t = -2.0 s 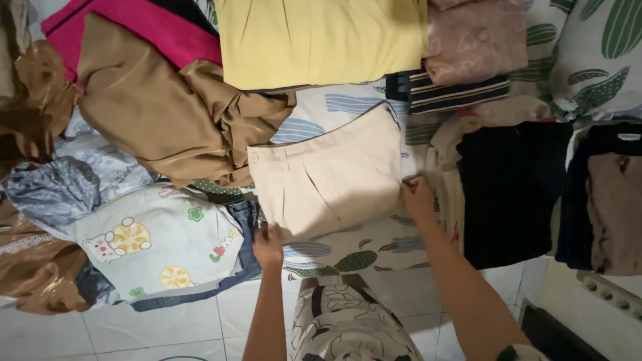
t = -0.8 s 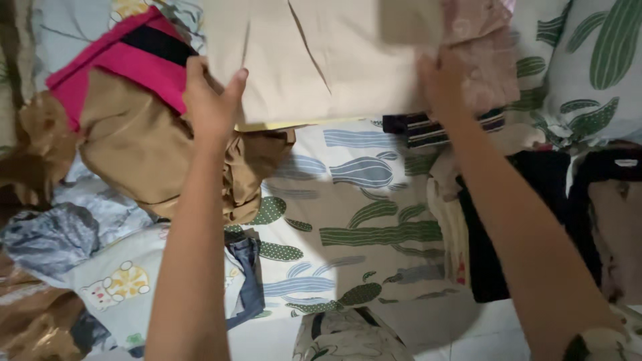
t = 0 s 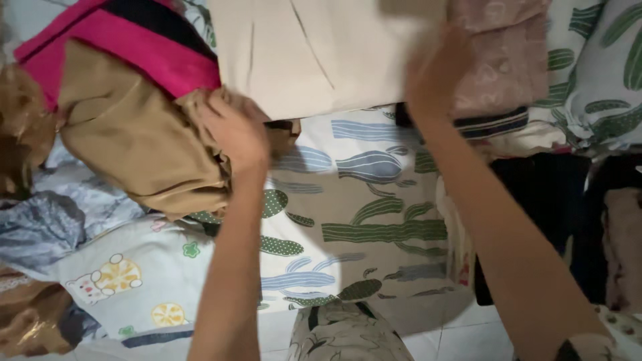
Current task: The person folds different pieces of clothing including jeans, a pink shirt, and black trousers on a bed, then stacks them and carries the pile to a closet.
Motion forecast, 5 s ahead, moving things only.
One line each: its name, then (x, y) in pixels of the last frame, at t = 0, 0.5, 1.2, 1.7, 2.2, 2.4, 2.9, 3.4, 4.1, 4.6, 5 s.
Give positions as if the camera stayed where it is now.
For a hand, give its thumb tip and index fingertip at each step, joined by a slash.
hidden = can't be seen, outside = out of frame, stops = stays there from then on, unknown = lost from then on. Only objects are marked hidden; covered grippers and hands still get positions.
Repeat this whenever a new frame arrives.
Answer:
blue denim shorts: (160, 339) (160, 339) (154, 358) (168, 347) outside outside outside (189, 291) (188, 312) (237, 297) (192, 311)
pale bear-print garment: (135, 281) (135, 281) (135, 281) (135, 281) (134, 280) (125, 264) (92, 246) stops
light lavender garment: hidden hidden hidden (160, 334) (147, 324) (141, 303) (142, 277) (142, 252) stops
left hand: (238, 97)/(226, 92) (273, 135)/(260, 100) (175, 327)/(159, 350) (176, 338)/(184, 336) (146, 356)/(146, 344) outside outside (170, 335)/(124, 335) outside outside (196, 346)/(193, 343)
right hand: (415, 41)/(452, 15) (349, 130)/(364, 69) (238, 289)/(229, 259) (197, 338)/(173, 316) outside outside (175, 303)/(171, 282) (280, 248)/(292, 225) (271, 282)/(255, 278) (338, 318)/(319, 310) (223, 284)/(211, 271)

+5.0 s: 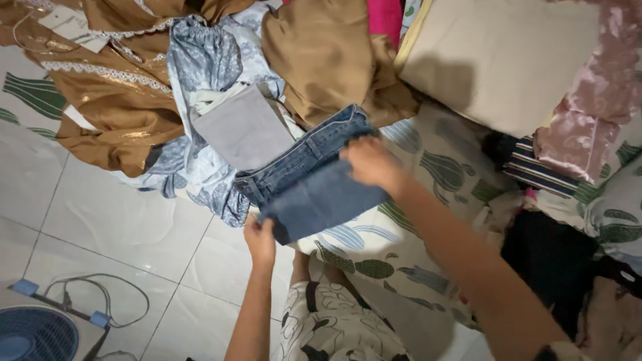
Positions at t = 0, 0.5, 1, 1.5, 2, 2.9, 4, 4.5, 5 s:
blue denim shorts: (316, 180) (317, 174) (313, 175) (370, 196) (398, 196) (394, 198) (512, 133) (490, 63) (505, 57)
left hand: (271, 222)/(269, 218) (280, 201)/(256, 210) (306, 222)/(292, 218) (445, 266)/(413, 218) (362, 222)/(354, 203) (372, 190)/(358, 183) (499, 132)/(481, 111) (465, 55)/(460, 23) (513, 47)/(537, 5)
right hand: (351, 173)/(342, 161) (333, 215)/(346, 172) (356, 206)/(360, 168) (404, 213)/(387, 207) (451, 230)/(451, 235) (422, 228)/(450, 250) (607, 175)/(593, 164) (528, 111)/(547, 108) (548, 65)/(591, 49)

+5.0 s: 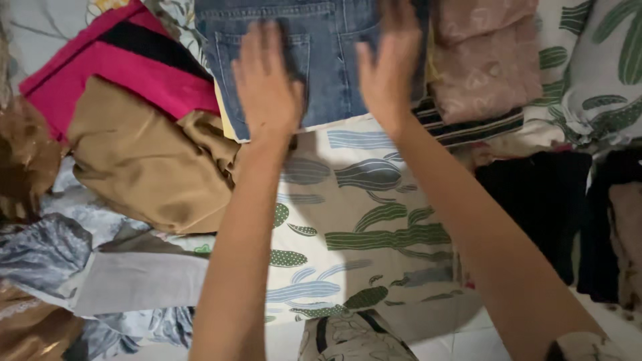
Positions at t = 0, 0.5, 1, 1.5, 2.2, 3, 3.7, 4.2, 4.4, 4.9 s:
pale bear-print garment: (191, 244) (191, 244) (191, 244) (191, 244) (181, 264) (135, 312) (115, 304) (260, 263) (277, 242) (279, 241)
light lavender garment: (140, 281) (140, 281) (140, 281) (140, 281) (149, 279) (149, 357) (206, 311) (336, 234) (345, 223) (344, 218)
left hand: (288, 74)/(267, 22) (313, 68)/(270, 22) (311, 68)/(260, 18) (296, 96)/(242, 59) (181, 294)/(128, 327) (156, 359)/(162, 340) outside (324, 345)/(308, 314) (290, 293)/(258, 292) (269, 283)/(256, 290)
right hand: (359, 48)/(386, 7) (320, 65)/(340, 11) (318, 60)/(346, 6) (321, 63)/(345, 15) (210, 242)/(203, 207) outside/(146, 358) (227, 313)/(219, 307) (370, 241)/(366, 225) (379, 251)/(379, 232) (377, 245)/(383, 240)

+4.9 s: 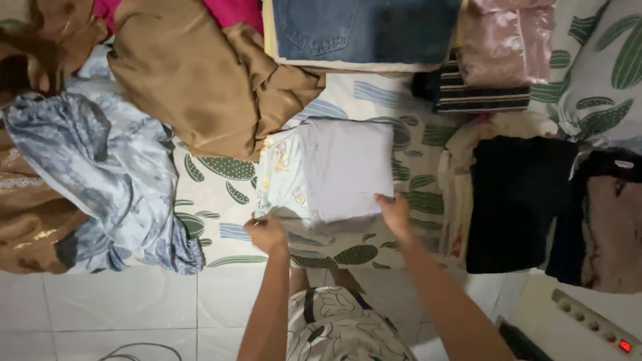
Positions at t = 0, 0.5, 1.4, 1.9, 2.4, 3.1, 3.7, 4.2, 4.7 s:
pale bear-print garment: (286, 172) (285, 171) (285, 171) (285, 171) (285, 171) (285, 167) (413, 112) (347, 141) (344, 144)
light lavender garment: (347, 170) (347, 167) (348, 178) (332, 208) (341, 177) (338, 177) (363, 165) hidden hidden
left hand: (270, 210)/(255, 217) (334, 201)/(318, 203) (324, 217)/(311, 208) (295, 185)/(289, 188) (322, 173)/(301, 165) (332, 192)/(319, 189) (348, 123)/(376, 122) (292, 189)/(287, 191) (315, 186)/(304, 186)
right hand: (376, 194)/(382, 194) (380, 186)/(381, 187) (368, 163)/(374, 136) (357, 223)/(349, 214) (370, 143)/(370, 132) (356, 169)/(352, 153) (378, 194)/(406, 119) (375, 179)/(382, 169) (386, 171)/(391, 169)

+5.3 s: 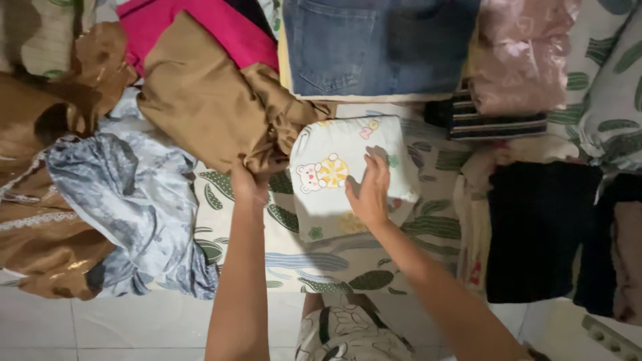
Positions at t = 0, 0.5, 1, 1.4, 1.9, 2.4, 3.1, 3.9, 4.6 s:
tan satin trousers: (221, 105) (150, 199) (168, 206) (168, 239) (176, 249) stops
hot pink garment with black stripe: (206, 28) (206, 28) (201, 77) (190, 83) (162, 93) (221, 169) (350, 167) (360, 182) (354, 181)
black buttoned trousers: hidden hidden (226, 82) (226, 82) (226, 82) (226, 82) (226, 82) (226, 82) (232, 95)
left hand: (240, 158)/(247, 153) (85, 242)/(79, 242) (222, 200)/(223, 191) (165, 272)/(120, 257) (192, 197)/(209, 186) (228, 205)/(219, 188) (306, 210)/(299, 189) (309, 195)/(290, 190) (237, 146)/(233, 141)
right hand: (348, 181)/(368, 156) (272, 126)/(273, 99) (245, 89)/(269, 59) (230, 103)/(241, 82) (205, 114)/(212, 108) (264, 178)/(261, 168) (439, 189)/(442, 170) (409, 197)/(421, 190) (348, 212)/(345, 170)

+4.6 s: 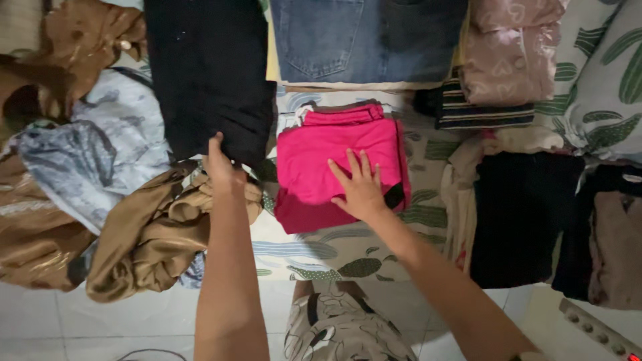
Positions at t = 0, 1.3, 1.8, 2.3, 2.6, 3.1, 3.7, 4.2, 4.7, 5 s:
pale bear-print garment: (291, 118) (291, 118) (291, 118) (294, 121) (218, 90) (133, 73) (140, 64) hidden hidden hidden
light lavender garment: hidden hidden hidden hidden hidden (175, 213) (212, 204) (212, 204) (212, 204) hidden
hot pink garment with black stripe: (339, 170) (339, 170) (332, 174) (333, 170) (269, 150) (191, 139) stops
black buttoned trousers: (213, 80) (355, 191) (421, 181) (412, 177) (412, 177) (412, 177) (416, 174) (428, 252) outside hidden
left hand: (218, 134)/(215, 128) (322, 200)/(314, 190) (308, 189)/(283, 177) (319, 179)/(313, 166) (229, 157)/(209, 143) (211, 162)/(194, 128) (316, 204)/(297, 173) (333, 239)/(324, 224) unknown
right hand: (333, 202)/(330, 160) (414, 146)/(394, 149) (447, 178)/(461, 171) (347, 180)/(361, 156) (319, 172)/(346, 150) (251, 170)/(268, 132) (407, 191)/(413, 171) (488, 272)/(463, 244) outside outside

